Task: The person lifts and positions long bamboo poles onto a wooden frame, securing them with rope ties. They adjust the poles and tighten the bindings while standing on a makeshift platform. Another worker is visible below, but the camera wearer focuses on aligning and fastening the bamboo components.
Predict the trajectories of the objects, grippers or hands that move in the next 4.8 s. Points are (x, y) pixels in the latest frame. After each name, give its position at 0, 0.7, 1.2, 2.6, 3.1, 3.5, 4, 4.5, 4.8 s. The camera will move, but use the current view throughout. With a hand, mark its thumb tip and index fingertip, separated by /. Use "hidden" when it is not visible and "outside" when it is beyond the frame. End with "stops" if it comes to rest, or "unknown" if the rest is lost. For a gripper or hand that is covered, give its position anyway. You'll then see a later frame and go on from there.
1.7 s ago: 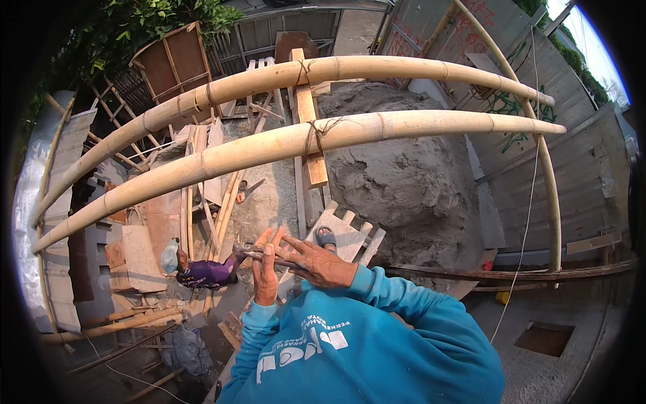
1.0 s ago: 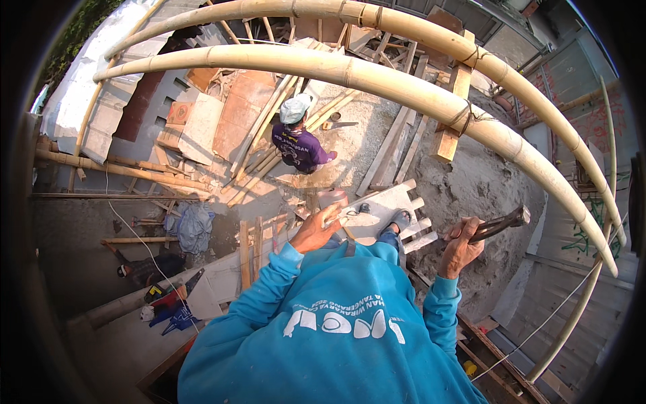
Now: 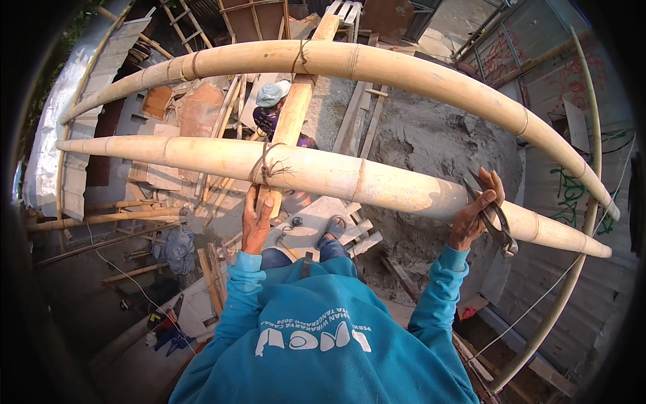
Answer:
metal pincers: (495, 220) (492, 214) (497, 194) (496, 200) (498, 201) (500, 197) (503, 190) stops
left hand: (272, 200)/(255, 184) (254, 189)/(257, 189) (276, 177)/(262, 172) (187, 149)/(194, 149) (186, 151)/(196, 151) (188, 149)/(195, 150) (193, 144)/(200, 144) stops
right hand: (494, 195)/(494, 173) (493, 186)/(487, 171) (492, 169)/(490, 160) (492, 175)/(487, 168) (492, 174)/(486, 170) (493, 172)/(488, 168) (491, 165)/(486, 162) (495, 168)/(489, 165) (494, 168)/(490, 166)

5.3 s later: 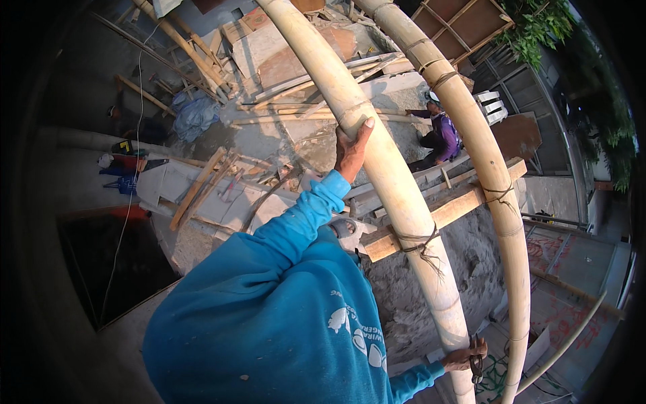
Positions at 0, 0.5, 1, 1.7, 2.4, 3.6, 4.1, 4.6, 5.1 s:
left hand: (371, 123)/(359, 119) (375, 124)/(361, 120) (370, 121)/(356, 118) (388, 129)/(349, 98) (445, 222)/(437, 194) (353, 122)/(321, 104) (359, 116)/(324, 92) (376, 78)/(363, 55) (372, 93)/(367, 81)

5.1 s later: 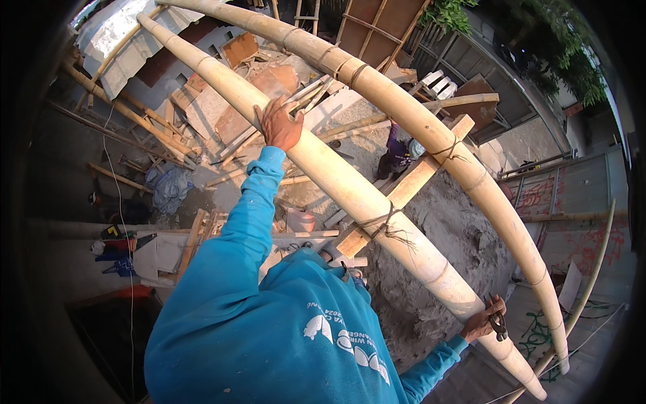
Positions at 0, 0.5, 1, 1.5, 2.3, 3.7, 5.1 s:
metal pincers: (497, 321) (494, 321) (494, 322) (494, 324) (491, 319) (489, 318) (514, 211)
mottled bamboo pole: (378, 119) (378, 119) (378, 119) (378, 119) (378, 119) outside (560, 197)
left hand: (301, 114)/(295, 105) (297, 114)/(292, 106) (297, 114)/(292, 107) (296, 114)/(293, 108) (340, 64)/(319, 48) (420, 36)/outside (562, 252)/(587, 236)
right hand: (503, 304)/(497, 298) (503, 304)/(496, 298) (502, 304)/(496, 299) (502, 306)/(497, 299) (500, 303)/(494, 296) (497, 303)/(493, 299) (527, 195)/(530, 194)

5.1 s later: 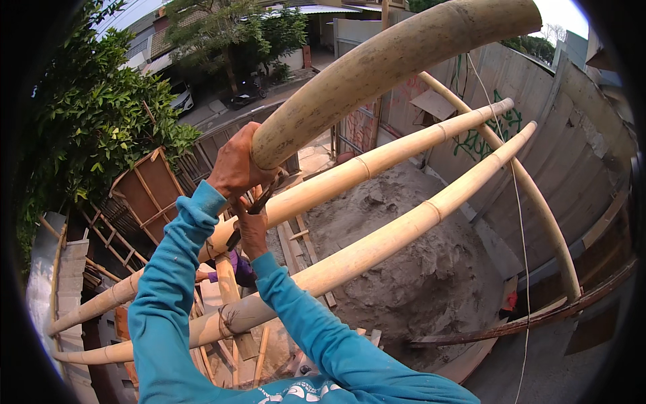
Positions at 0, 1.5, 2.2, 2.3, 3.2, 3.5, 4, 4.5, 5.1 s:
metal pincers: (254, 207) (276, 221) (329, 205) (348, 204) (385, 181) (401, 173) (431, 166) (424, 171) (419, 173)
mottled bamboo pole: (278, 141) (221, 213) (210, 199) (211, 197) (280, 183) (290, 180) (334, 177) (338, 184) (335, 187)
left hand: (277, 168)/(268, 135) (187, 206)/(187, 221) (170, 191)/(181, 194) (160, 197)/(178, 195) (114, 244)/(123, 233) (136, 241)/(149, 223) (208, 228)/(219, 207) (221, 232)/(232, 220) (214, 245)/(224, 233)
right hand: (233, 198)/(253, 182) (280, 196)/(292, 190) (357, 176)/(345, 164) (386, 174)/(366, 161) (408, 154)/(393, 153) (416, 147)/(403, 152) (447, 143)/(433, 148) (434, 145)/(423, 155) (426, 148)/(416, 158)

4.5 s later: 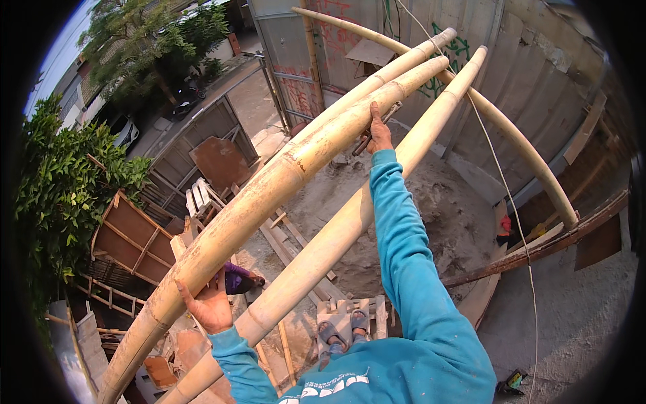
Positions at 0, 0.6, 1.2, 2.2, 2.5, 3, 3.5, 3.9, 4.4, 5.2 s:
metal pincers: (371, 132) (366, 137) hidden (262, 125) (261, 128) (282, 150) (283, 165) (299, 177) (289, 212) (352, 235)
mottled bamboo pole: (273, 187) (270, 192) (163, 289) (132, 372) (138, 384) (140, 387) (149, 397) (161, 398) (147, 384) (141, 283)
left hand: (177, 284)/(187, 262) (177, 298)/(185, 276) (151, 328)/(146, 287) (129, 361)/(121, 337) (137, 382)/(123, 363) (148, 400)/(131, 392) (155, 397)/(136, 399) (164, 384)/(140, 388) (156, 368)/(130, 372) (157, 278)/(130, 279)
right hand: (375, 102)/(366, 115) (367, 108)/(359, 121) (304, 93)/(302, 102) (250, 93)/(251, 94) (239, 121)/(237, 123) (262, 142)/(261, 145) (264, 155)/(263, 156) (281, 168)/(276, 167) (267, 210)/(261, 207) (337, 238)/(324, 221)

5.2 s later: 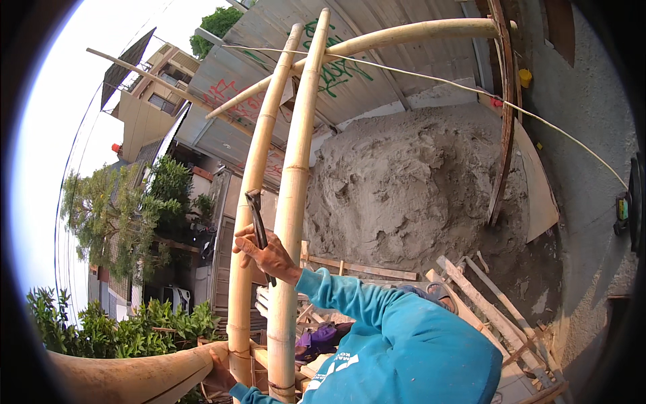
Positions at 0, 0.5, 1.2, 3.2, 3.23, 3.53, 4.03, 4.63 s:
metal pincers: (260, 232) (308, 240) (359, 229) (291, 173) (286, 169) (267, 177) (271, 181) (299, 142)
mottled bamboo pole: (202, 361) (223, 298) (285, 276) (239, 272) (235, 272) (224, 275) (232, 282) (258, 238)
left hand: (209, 351)/(195, 363) (227, 321)/(205, 318) (261, 318)/(236, 304) (197, 367)/(207, 357) (194, 371)/(205, 361) (192, 392)/(200, 382) (204, 388)/(215, 381) (231, 314)/(243, 309)
right hand: (239, 240)/(238, 238) (281, 265)/(283, 215) (348, 201)/(353, 203) (279, 153)/(278, 156) (271, 151)/(271, 153) (250, 156)/(252, 163) (254, 166)/(257, 173) (283, 131)/(291, 138)

